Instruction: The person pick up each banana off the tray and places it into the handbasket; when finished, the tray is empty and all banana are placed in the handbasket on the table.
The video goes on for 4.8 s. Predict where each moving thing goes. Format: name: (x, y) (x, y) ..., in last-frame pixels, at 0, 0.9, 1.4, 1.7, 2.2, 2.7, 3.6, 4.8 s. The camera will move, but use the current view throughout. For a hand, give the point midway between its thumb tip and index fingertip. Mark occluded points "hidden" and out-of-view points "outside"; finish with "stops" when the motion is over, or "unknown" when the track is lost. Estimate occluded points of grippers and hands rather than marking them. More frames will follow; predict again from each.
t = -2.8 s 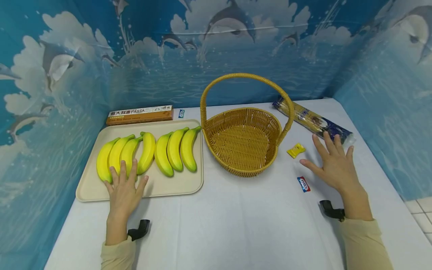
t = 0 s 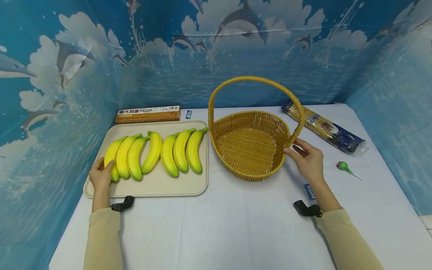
yellow banana: (111, 155) (156, 140) (230, 134) (237, 130) (236, 131) (235, 133) (235, 137) (235, 137)
left hand: (113, 159) (158, 143) (234, 133) (242, 129) (241, 132) (241, 137) (216, 132) (124, 151)

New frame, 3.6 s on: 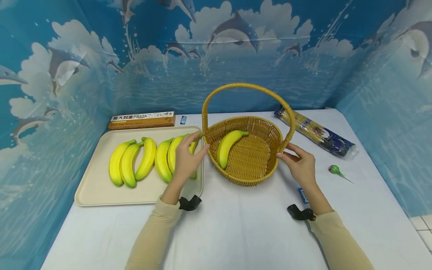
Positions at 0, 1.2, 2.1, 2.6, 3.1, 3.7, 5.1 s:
yellow banana: (115, 160) (116, 159) (123, 145) (189, 146) (234, 138) (236, 144) (239, 152)
left hand: (210, 137) (118, 157) (126, 145) (195, 143) (241, 136) (242, 141) (197, 137)

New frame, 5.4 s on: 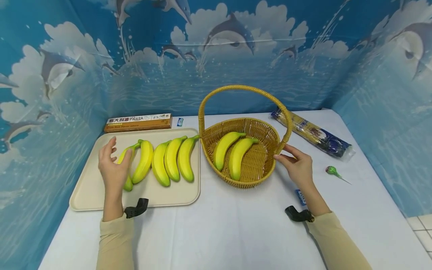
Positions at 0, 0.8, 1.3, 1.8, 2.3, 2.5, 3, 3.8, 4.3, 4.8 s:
yellow banana: (124, 161) (123, 164) (121, 164) (136, 148) (222, 150) (241, 149) (252, 148) (251, 153) (249, 157) (249, 157)
left hand: (132, 143) (127, 160) (125, 161) (142, 144) (230, 142) (249, 140) (260, 143) (257, 147) (252, 153) (144, 148)

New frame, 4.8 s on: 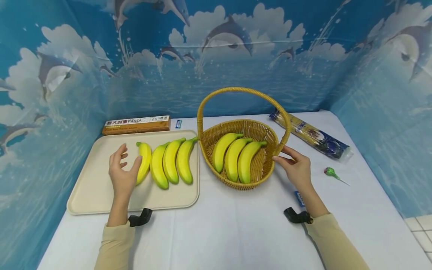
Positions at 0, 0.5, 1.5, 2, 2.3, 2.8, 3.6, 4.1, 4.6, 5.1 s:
yellow banana: (144, 162) (144, 162) (141, 159) (178, 145) (234, 150) (256, 155) (259, 160) stops
left hand: (142, 150) (136, 158) (146, 161) (182, 152) (232, 159) (258, 160) (235, 161) (154, 146) (160, 156) (159, 159)

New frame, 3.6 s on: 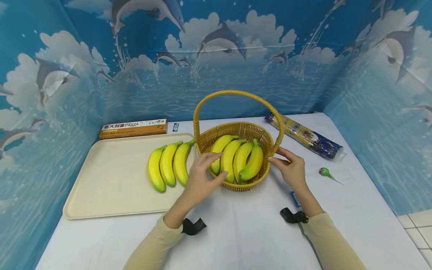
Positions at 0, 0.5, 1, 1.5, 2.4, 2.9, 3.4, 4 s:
yellow banana: (154, 169) (154, 169) (154, 168) (152, 167) (210, 142) (219, 137) (216, 140) (216, 137)
left hand: (230, 162) (151, 149) (157, 159) (156, 161) (218, 137) (226, 134) (224, 137) (212, 142)

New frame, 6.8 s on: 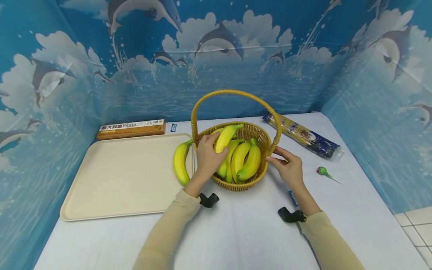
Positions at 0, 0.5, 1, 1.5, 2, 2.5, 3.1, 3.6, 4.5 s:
yellow banana: (180, 162) (180, 162) (180, 162) (180, 162) (180, 162) (179, 162) (164, 149) (199, 151) (237, 147)
left hand: (230, 139) (231, 143) (231, 145) (179, 140) (180, 146) (186, 155) (171, 142) (207, 141) (246, 143)

